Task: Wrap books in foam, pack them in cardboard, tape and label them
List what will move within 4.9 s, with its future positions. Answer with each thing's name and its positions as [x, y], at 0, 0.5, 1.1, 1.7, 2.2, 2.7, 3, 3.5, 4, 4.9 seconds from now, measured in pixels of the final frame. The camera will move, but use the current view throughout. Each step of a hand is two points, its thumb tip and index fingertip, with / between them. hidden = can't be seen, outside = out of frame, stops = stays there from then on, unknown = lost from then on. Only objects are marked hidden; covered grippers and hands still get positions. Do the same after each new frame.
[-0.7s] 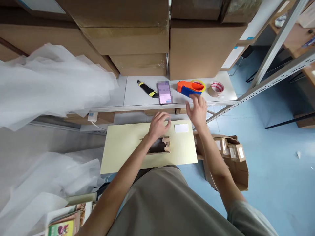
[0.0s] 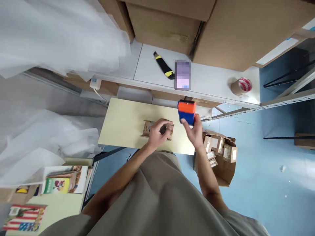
orange and blue tape dispenser: [187, 111] [162, 131] [138, 140] [136, 142] [143, 143] [137, 133] [140, 131] [141, 132] [142, 134] [141, 138]
left hand: [170, 125]/[172, 125] [151, 145]/[152, 144] [126, 127]/[134, 130] [127, 130]/[134, 133] [131, 130]/[138, 133] [141, 127]/[142, 130] [147, 128]/[147, 130] [149, 135]/[147, 126] [151, 138]/[152, 124] [150, 135]/[153, 129]
right hand: [183, 118]/[187, 115] [154, 139]/[159, 135] [137, 149]/[147, 145] [133, 148]/[147, 148] [135, 146]/[152, 149] [131, 134]/[144, 137] [135, 133]/[147, 136] [136, 135]/[148, 137] [136, 137]/[149, 137] [137, 139]/[150, 140]

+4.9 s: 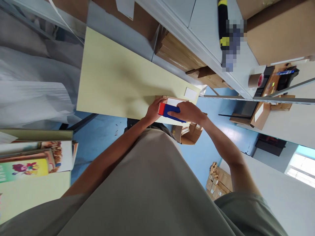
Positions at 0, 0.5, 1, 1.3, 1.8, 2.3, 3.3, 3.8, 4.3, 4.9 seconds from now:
small cardboard parcel: [170, 105] [170, 106] [171, 104] [173, 106] [177, 107] [177, 107] [177, 106] [169, 97] [158, 97] [158, 96]
orange and blue tape dispenser: [170, 112] [182, 109] [182, 108] [187, 108] [191, 111] [195, 113] [197, 108] [193, 104] [180, 113] [184, 127]
left hand: [164, 107]/[168, 101] [166, 112]/[168, 101] [165, 101]/[162, 101] [165, 102]/[163, 101] [167, 101]/[165, 100] [168, 101]/[164, 100] [167, 101]/[164, 100] [153, 93]/[154, 88] [139, 104]/[137, 100] [185, 132]/[185, 124]
right hand: [168, 113]/[180, 115] [180, 111]/[185, 108] [180, 110]/[182, 106] [186, 111]/[188, 109] unknown

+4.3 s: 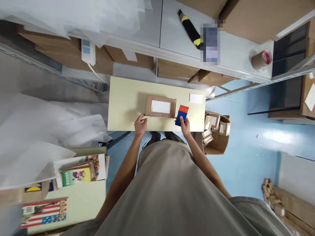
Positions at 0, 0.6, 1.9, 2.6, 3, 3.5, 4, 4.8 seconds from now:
orange and blue tape dispenser: [182, 115] [180, 126] [217, 118] [218, 117] [213, 117] [214, 118] [212, 122] [199, 130]
left hand: [147, 117]/[146, 114] [177, 128]/[176, 120] [220, 124]/[217, 119] [220, 124]/[217, 119] [217, 125]/[212, 120] [216, 124]/[214, 117] [218, 130]/[219, 120] [178, 126]/[173, 129]
right hand: [180, 114]/[179, 119] [177, 132]/[181, 128] [211, 127]/[212, 120] [212, 127]/[213, 117] [209, 127]/[208, 117] [207, 129]/[207, 118] [206, 132]/[205, 123] [201, 135]/[200, 128]

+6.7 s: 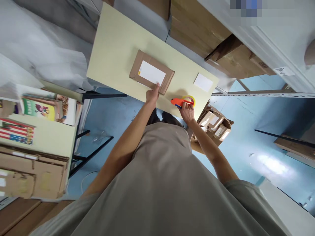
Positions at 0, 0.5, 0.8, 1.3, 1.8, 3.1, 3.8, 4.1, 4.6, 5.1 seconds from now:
small cardboard parcel: [152, 73] [147, 78] [142, 78] [145, 79] [144, 76] [151, 83] [154, 81] [154, 79] [155, 80] [155, 83]
orange and blue tape dispenser: [183, 102] [168, 103] [166, 104] [178, 94] [167, 81] [170, 104] [163, 98] [159, 97] [158, 100] [179, 94]
left hand: [161, 82]/[159, 87] [147, 86]/[146, 90] [146, 86]/[144, 90] [146, 88]/[146, 90] [144, 88]/[142, 87] [166, 84]/[159, 74] [161, 100]/[162, 81] [165, 89]/[166, 80] [168, 90]/[167, 88] [168, 93]/[167, 91]
right hand: [179, 106]/[183, 103] [173, 107]/[171, 104] [174, 109]/[168, 105] [184, 98]/[183, 94] [173, 85]/[170, 80] [179, 109]/[175, 104] [172, 103]/[165, 100] [167, 102]/[161, 99] [166, 105]/[161, 101] [188, 99]/[185, 93]

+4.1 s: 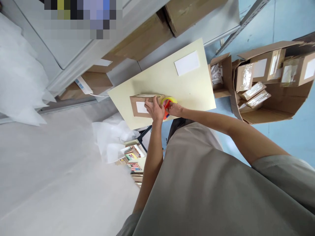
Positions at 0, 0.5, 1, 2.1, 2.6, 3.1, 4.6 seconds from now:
small cardboard parcel: [146, 106] [147, 107] [150, 108] [149, 111] [143, 112] [133, 124] [144, 116]
orange and blue tape dispenser: [168, 107] [168, 110] [181, 89] [179, 92] [173, 94] [166, 82] outside
left hand: [160, 105]/[155, 97] [161, 103]/[161, 100] [164, 105]/[164, 103] [167, 110]/[168, 109] [163, 114]/[166, 112] [169, 109]/[162, 95] [145, 100]/[138, 94]
right hand: [171, 111]/[167, 110] [172, 113]/[168, 112] [185, 92]/[180, 87] [179, 100]/[178, 92] [171, 101]/[175, 96] [167, 90]/[174, 83] [160, 112]/[161, 115]

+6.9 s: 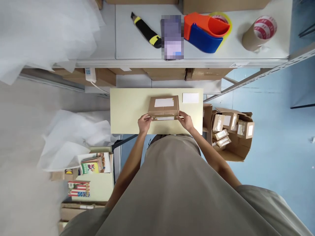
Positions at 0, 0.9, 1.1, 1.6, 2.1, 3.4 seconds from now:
white label: [190, 98] [190, 98] [190, 98] [190, 96] [193, 95] [206, 95]
left hand: [151, 117]/[150, 114] [183, 100]/[180, 93] [184, 103]/[181, 96] [184, 103]/[182, 96] [187, 97]/[186, 97] [195, 105]/[198, 96]
right hand: [176, 115]/[175, 114] [196, 101]/[196, 101] [194, 102]/[194, 101] [195, 100]/[195, 101] [198, 97]/[196, 101] [208, 95]/[207, 100]

